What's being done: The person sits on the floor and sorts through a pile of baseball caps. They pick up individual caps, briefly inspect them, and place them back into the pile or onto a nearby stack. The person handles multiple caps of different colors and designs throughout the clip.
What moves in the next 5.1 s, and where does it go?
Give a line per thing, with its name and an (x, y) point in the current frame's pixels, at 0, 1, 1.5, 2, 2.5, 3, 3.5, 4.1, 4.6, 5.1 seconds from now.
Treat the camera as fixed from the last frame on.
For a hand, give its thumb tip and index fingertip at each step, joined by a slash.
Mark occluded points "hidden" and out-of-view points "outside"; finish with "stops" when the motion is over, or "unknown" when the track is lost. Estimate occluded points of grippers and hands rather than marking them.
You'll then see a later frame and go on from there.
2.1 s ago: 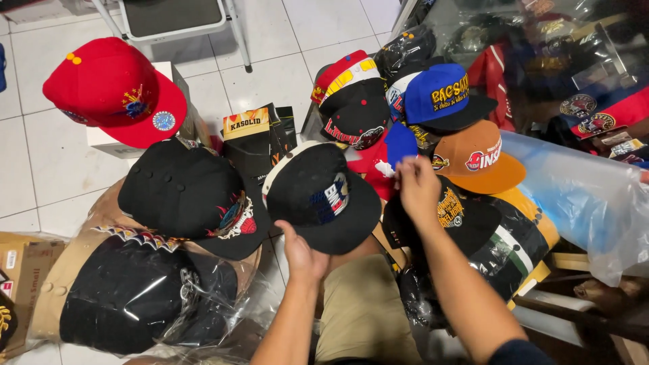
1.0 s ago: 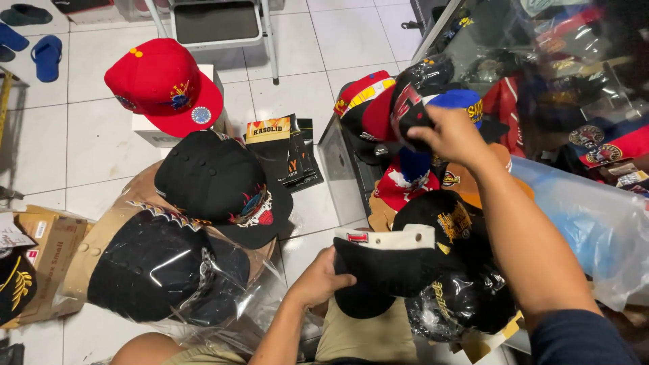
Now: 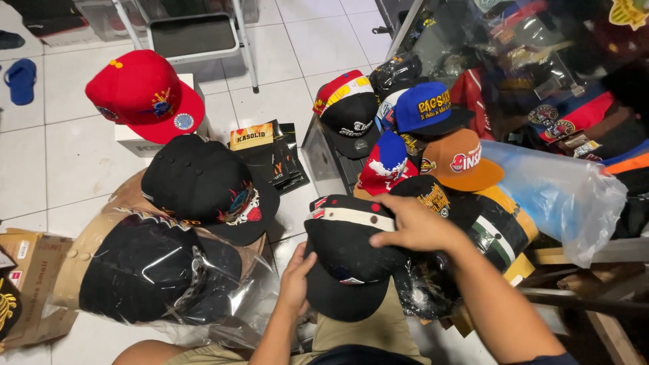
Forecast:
black cap with red lettering: (350, 204) (354, 210) (350, 207) (354, 210) (359, 210) (363, 211) (362, 211) (362, 208) stops
blue cap with yellow lettering and black brim: (430, 109) (422, 106) (434, 100) (475, 142) (481, 188) (431, 205) (393, 201) stops
tan cap with red and white logo: (459, 161) (459, 161) (459, 161) (459, 161) (459, 161) (459, 161) (454, 149) (459, 144) (497, 154) (433, 190)
left hand: (314, 259)/(315, 244) (324, 268)/(322, 251) (324, 265)/(320, 250) (323, 267)/(320, 253) (327, 268)/(326, 252) (331, 269)/(330, 253) (330, 269)/(328, 253) (330, 267)/(327, 252) (333, 264)/(327, 250) (332, 260)/(329, 248)
right hand: (379, 246)/(372, 202) (447, 125)/(459, 122) (450, 122)/(457, 112) (494, 176)/(501, 164) (509, 221)/(518, 206) (477, 212)/(487, 207) (481, 171)/(485, 173) (476, 173)/(498, 160) (554, 168)/(555, 154) (478, 161)/(485, 151)

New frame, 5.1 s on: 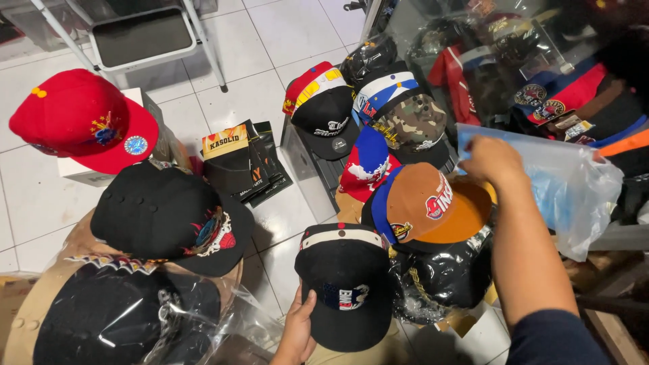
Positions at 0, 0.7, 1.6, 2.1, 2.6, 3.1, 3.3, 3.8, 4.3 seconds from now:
black and cream cap with flag-pattern logo: (345, 286) (336, 278) (339, 276) (339, 275) (340, 275) (341, 296) (351, 305) (374, 338) (366, 349)
black cap with red lettering: (341, 227) (332, 228) (335, 230) (334, 231) (335, 230) (335, 245) (350, 261) (373, 298) (365, 304)
camouflage cap: (414, 124) (403, 129) (398, 134) stops
blue, white and red cap with red lettering: (385, 98) (385, 98) (375, 95) (375, 96) (375, 110) (428, 62) (453, 66) (376, 266) (332, 289)
left hand: (314, 293)/(312, 275) (302, 291)/(302, 281) (306, 293)/(304, 279) (307, 294)/(302, 277) (308, 293)/(304, 278) (309, 305)/(305, 281) (317, 312)/(312, 281) (332, 342)/(325, 314) (331, 358)/(303, 303)
right hand: (464, 166)/(471, 153) (408, 119)/(418, 122) (396, 123)/(383, 89) (388, 124)/(387, 103) (394, 111)/(392, 95) (449, 69)/(464, 65) (468, 66)/(480, 52) (399, 271)/(395, 266) (359, 299)/(355, 306)

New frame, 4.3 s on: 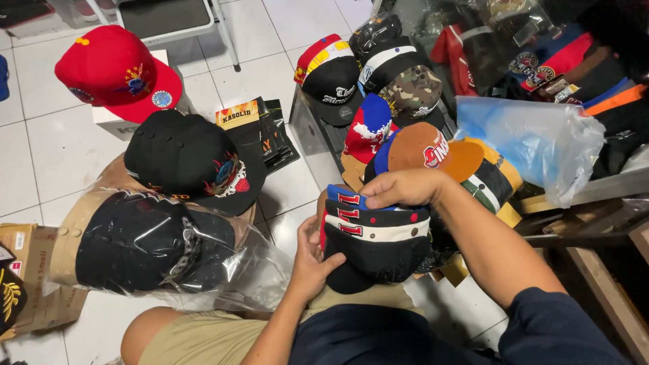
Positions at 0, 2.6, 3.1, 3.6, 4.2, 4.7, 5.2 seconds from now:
black and cream cap with flag-pattern logo: (375, 253) hidden hidden (343, 242) (355, 232) (358, 231) (364, 231)
black cap with red lettering: (375, 216) hidden hidden (336, 204) (347, 183) (351, 183) (357, 183)
blue, white and red cap with red lettering: (347, 198) hidden hidden (334, 194) (345, 174) (350, 175) (356, 176)
white cap with purple brim: (383, 58) (381, 65) (376, 87) (401, 72) (493, 64) (438, 143) (448, 145)
black cap with gold script: (382, 45) (381, 42) (385, 61) (422, 40) outside (422, 114) (419, 133)
right hand: (371, 205)/(367, 214) (393, 80)/(396, 55) (390, 77)/(379, 60) (411, 82)/(421, 62) (485, 44)/(532, 22) (413, 150)/(429, 96) (456, 162)/(490, 120)

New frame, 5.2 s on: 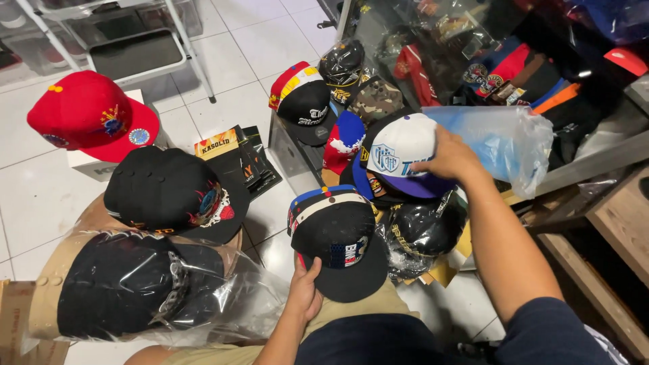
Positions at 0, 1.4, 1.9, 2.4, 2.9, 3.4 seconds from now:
black and cream cap with flag-pattern logo: (337, 244) (335, 248) (335, 245) (310, 213) (308, 214) (284, 223)
black cap with red lettering: (326, 199) (325, 201) (320, 200) (276, 190) (270, 194) (231, 200)
blue, white and red cap with red lettering: (322, 192) (321, 195) (316, 193) (258, 182) (248, 193) (208, 203)
white cap with purple brim: (408, 154) (457, 127) (408, 164) stops
left hand: (319, 262)/(308, 239) (317, 264)/(313, 244) (318, 267)/(310, 242) (303, 249)/(285, 224) (260, 250)/(265, 229) (233, 260)/(233, 239)
right hand: (416, 169)/(441, 128) (485, 157)/(483, 160) (442, 168)/(468, 152) (338, 225)/(339, 214) (334, 229)/(329, 215) (330, 227)/(324, 222)

